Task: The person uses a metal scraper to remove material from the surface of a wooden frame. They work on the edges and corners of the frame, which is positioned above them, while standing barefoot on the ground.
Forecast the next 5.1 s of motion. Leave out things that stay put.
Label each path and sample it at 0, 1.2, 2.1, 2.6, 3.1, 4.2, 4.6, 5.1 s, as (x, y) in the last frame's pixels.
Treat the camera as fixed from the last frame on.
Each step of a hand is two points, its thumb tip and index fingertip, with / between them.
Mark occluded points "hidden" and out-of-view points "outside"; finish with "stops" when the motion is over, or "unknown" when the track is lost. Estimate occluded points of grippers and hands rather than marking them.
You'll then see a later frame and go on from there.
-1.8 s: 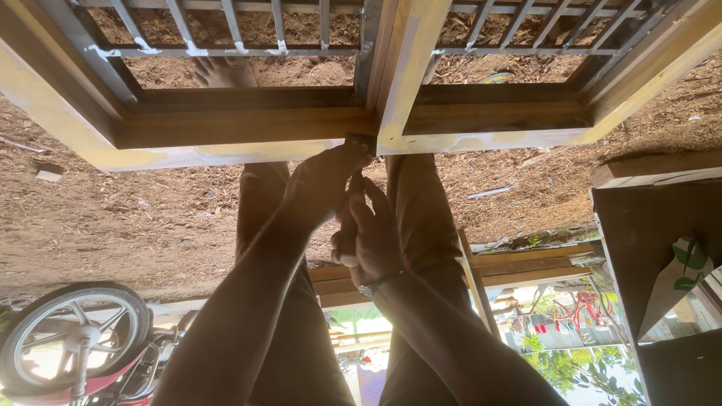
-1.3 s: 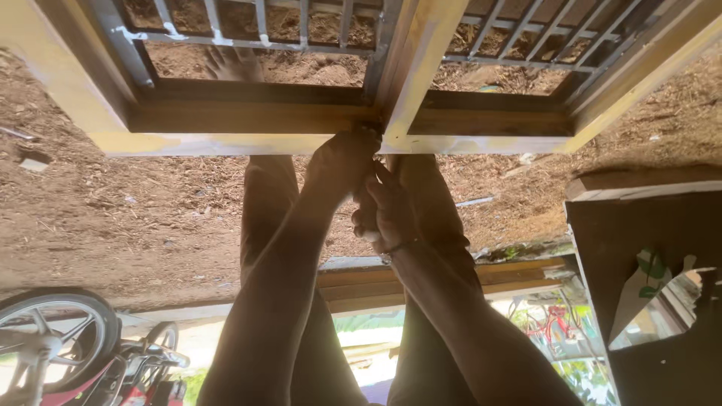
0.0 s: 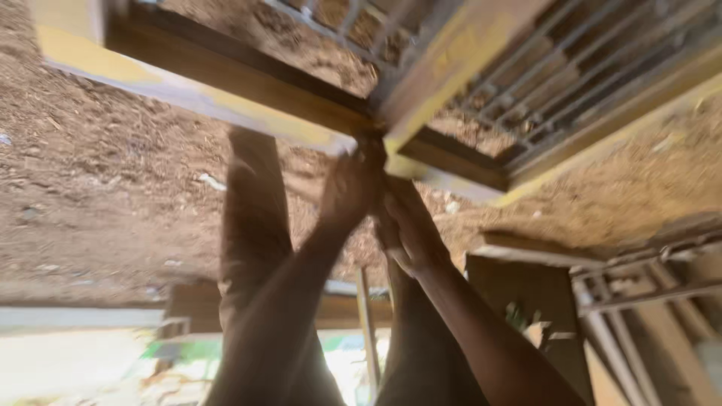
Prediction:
metal scraper with wooden handle: (378, 192) (406, 199) (404, 194) (426, 199) (421, 200) (426, 198) (403, 189) (410, 191)
left hand: (379, 175)/(372, 146) (412, 222)/(403, 185) (413, 217)/(400, 181) (423, 213)/(416, 184) (424, 225)/(411, 186) (427, 206)/(419, 177) (404, 206)/(396, 168) (412, 211)/(406, 168)
right hand: (394, 201)/(376, 182) (415, 213)/(417, 193) (406, 214)/(414, 190) (429, 219)/(433, 193) (425, 209)/(427, 189) (427, 210)/(428, 188) (401, 202)/(405, 180) (403, 215)/(415, 187)

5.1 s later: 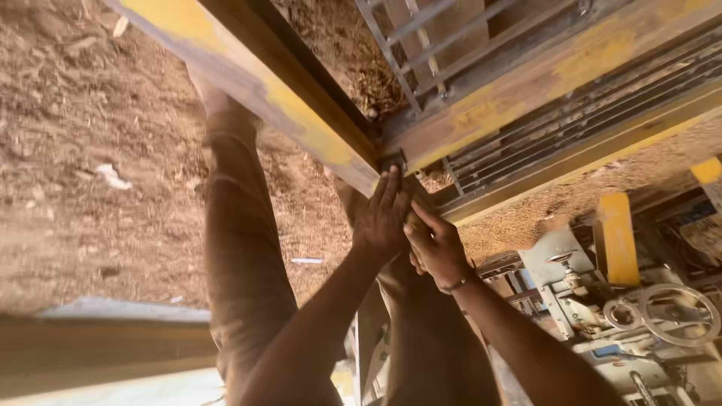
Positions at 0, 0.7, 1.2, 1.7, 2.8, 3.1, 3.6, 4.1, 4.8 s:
metal scraper with wooden handle: (406, 205) (399, 213) (406, 209) (399, 216) (408, 212) (405, 207) (398, 213) (385, 194) (439, 202)
left hand: (401, 225)/(407, 183) (408, 195)/(416, 178) (418, 192)/(421, 185) (394, 185)/(397, 180) (397, 191)/(402, 187) (401, 189)/(397, 177) (397, 181)/(392, 178) (355, 181)/(365, 172) (445, 223)/(446, 216)
right hand: (401, 228)/(408, 203) (418, 232)/(396, 205) (417, 223)/(397, 197) (423, 215)/(403, 194) (436, 219)/(412, 203) (437, 207)/(416, 193) (427, 207)/(403, 191) (387, 227)/(374, 203) (424, 180)/(451, 161)

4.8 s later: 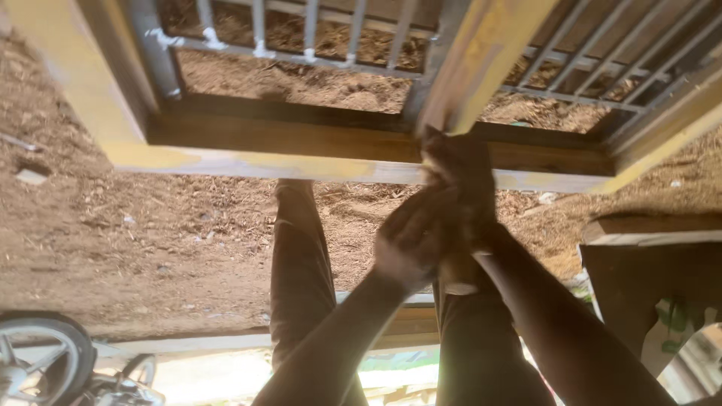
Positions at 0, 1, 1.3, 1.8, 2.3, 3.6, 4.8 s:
metal scraper with wooden handle: (442, 192) (422, 171) (431, 192) (434, 170) (421, 177) (400, 186) (378, 122)
left hand: (459, 215)/(453, 207) (465, 261)/(465, 236) (467, 263)/(476, 237) (458, 263)/(471, 235) (421, 252)/(423, 238) (385, 245)/(379, 224) (399, 70)/(391, 64)
right hand: (420, 172)/(437, 136) (411, 154)/(417, 149) (423, 164)/(421, 146) (420, 159)/(422, 148) (408, 179)/(419, 156) (339, 146)/(344, 143) (354, 116)/(352, 114)

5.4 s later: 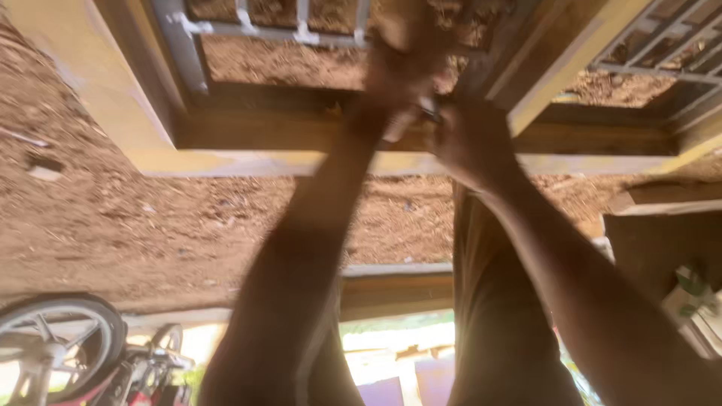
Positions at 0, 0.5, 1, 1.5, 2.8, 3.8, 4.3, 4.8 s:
metal scraper with wooden handle: (426, 108) (397, 189) (447, 197) (451, 190) (494, 206) (481, 186) (486, 189) (577, 208)
left hand: (470, 57)/(457, 40) (463, 292)/(438, 246) (423, 167)/(442, 146) (445, 157)/(454, 143) (500, 221)/(502, 192) (484, 219)/(470, 173) (487, 217)/(489, 165) (474, 162)/(454, 127)
right hand: (420, 104)/(409, 108) (411, 197)/(397, 164) (434, 230)/(439, 187) (467, 203)/(446, 174) (507, 251)/(500, 205) (494, 206)/(500, 172) (482, 213)/(488, 177) (590, 270)/(599, 216)

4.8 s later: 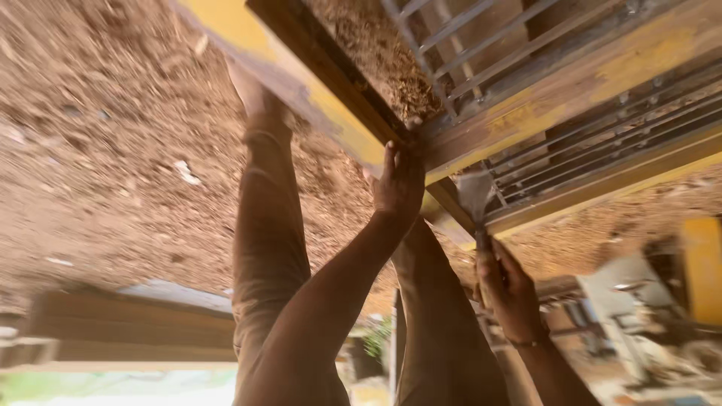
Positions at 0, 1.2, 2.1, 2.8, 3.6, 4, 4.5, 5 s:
metal scraper with wooden handle: (479, 226) (431, 213) (356, 120) (315, 80) (308, 73) (293, 50) (286, 39) (305, 59)
left hand: (414, 178)/(414, 146) (282, 74)/outside (329, 162)/(294, 134) (346, 163)/(317, 138) (338, 151)/(299, 125) (333, 152)/(291, 128) (323, 148)/(291, 123) (322, 138)/(287, 114)
right hand: (480, 267)/(487, 236) (434, 230)/(432, 222) (378, 167)/(375, 137) (322, 105)/(312, 69) (320, 102)/(307, 63) (328, 111)/(309, 77) (318, 98)/(301, 62) (320, 95)/(307, 55)

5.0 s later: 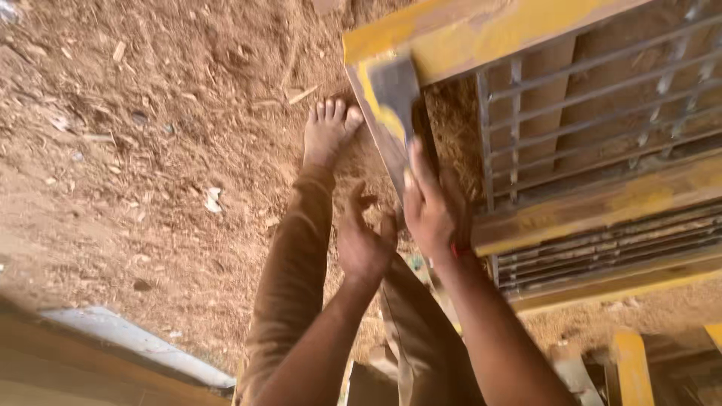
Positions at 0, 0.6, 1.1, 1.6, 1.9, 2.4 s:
metal scraper with wooden handle: (408, 130) (412, 182) (408, 140) (432, 89) (520, 70) (650, 34)
left hand: (381, 198)/(355, 168) (381, 194)/(353, 164) (375, 194)/(349, 167) (385, 176)/(355, 139) (404, 165)/(405, 89) (333, 163)/(288, 102)
right hand: (407, 164)/(416, 129) (409, 186)/(414, 156) (416, 189)/(425, 164) (427, 153)/(447, 122) (525, 122)/(572, 96) (599, 77)/(594, 60)

